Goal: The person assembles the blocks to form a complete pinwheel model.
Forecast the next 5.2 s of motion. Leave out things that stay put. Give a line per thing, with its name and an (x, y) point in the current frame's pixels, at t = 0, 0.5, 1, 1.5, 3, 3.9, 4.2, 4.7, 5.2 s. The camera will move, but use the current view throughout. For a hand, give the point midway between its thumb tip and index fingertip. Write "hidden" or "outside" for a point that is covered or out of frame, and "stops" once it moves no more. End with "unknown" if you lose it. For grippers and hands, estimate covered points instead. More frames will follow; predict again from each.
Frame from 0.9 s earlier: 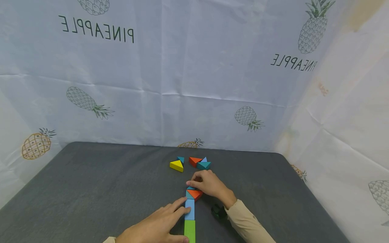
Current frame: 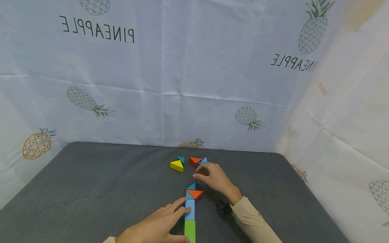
large teal triangular block: (201, 164) (201, 164) (203, 165) (203, 165) (198, 171) (194, 174) (193, 175) (191, 177) (190, 179)
right hand: (194, 177) (199, 171) (201, 169) (201, 169) (197, 173) (191, 177) (193, 173) (190, 174) (189, 175)

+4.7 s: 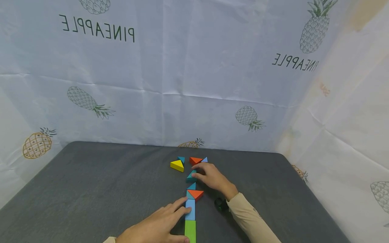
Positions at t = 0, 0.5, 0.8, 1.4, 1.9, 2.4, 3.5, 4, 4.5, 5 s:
left hand: (191, 229) (191, 229) (191, 229) (191, 229) (191, 229) (191, 229) (191, 227) (189, 216) (185, 193) (189, 180)
right hand: (191, 174) (190, 175) (189, 178) (187, 180) (188, 180) (188, 180) (190, 191) (191, 196) stops

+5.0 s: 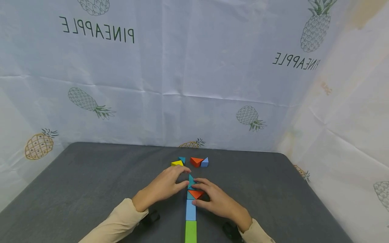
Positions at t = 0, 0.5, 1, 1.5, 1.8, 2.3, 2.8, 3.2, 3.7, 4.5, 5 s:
left hand: (189, 180) (193, 172) (197, 167) (200, 164) (203, 164) stops

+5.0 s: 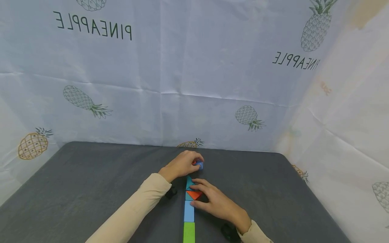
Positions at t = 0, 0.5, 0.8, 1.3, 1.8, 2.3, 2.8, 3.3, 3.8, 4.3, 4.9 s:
small periwinkle triangular block: (200, 165) (193, 165) (191, 167) (186, 172) (180, 179) (178, 185) (179, 186) (182, 187) stops
left hand: (202, 166) (196, 167) (194, 168) (188, 174) (183, 181) (181, 188) (179, 186) (182, 188) (182, 185) (182, 188) (183, 189)

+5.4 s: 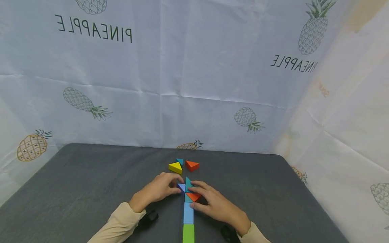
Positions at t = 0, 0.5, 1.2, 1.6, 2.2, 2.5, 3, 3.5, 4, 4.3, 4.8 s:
left hand: (181, 190) (177, 186) (179, 179) (182, 174) (187, 168) (190, 167) stops

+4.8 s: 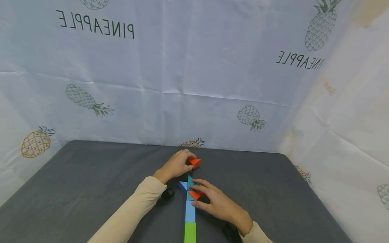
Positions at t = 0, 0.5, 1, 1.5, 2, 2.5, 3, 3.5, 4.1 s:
red-orange triangular block: (195, 163) (192, 163) (189, 165) (186, 169) (183, 173) (178, 177) (174, 180) (170, 182) (170, 186)
left hand: (194, 165) (192, 166) (189, 167) (185, 173) (183, 177) (179, 181) (173, 186) (170, 188) (172, 190)

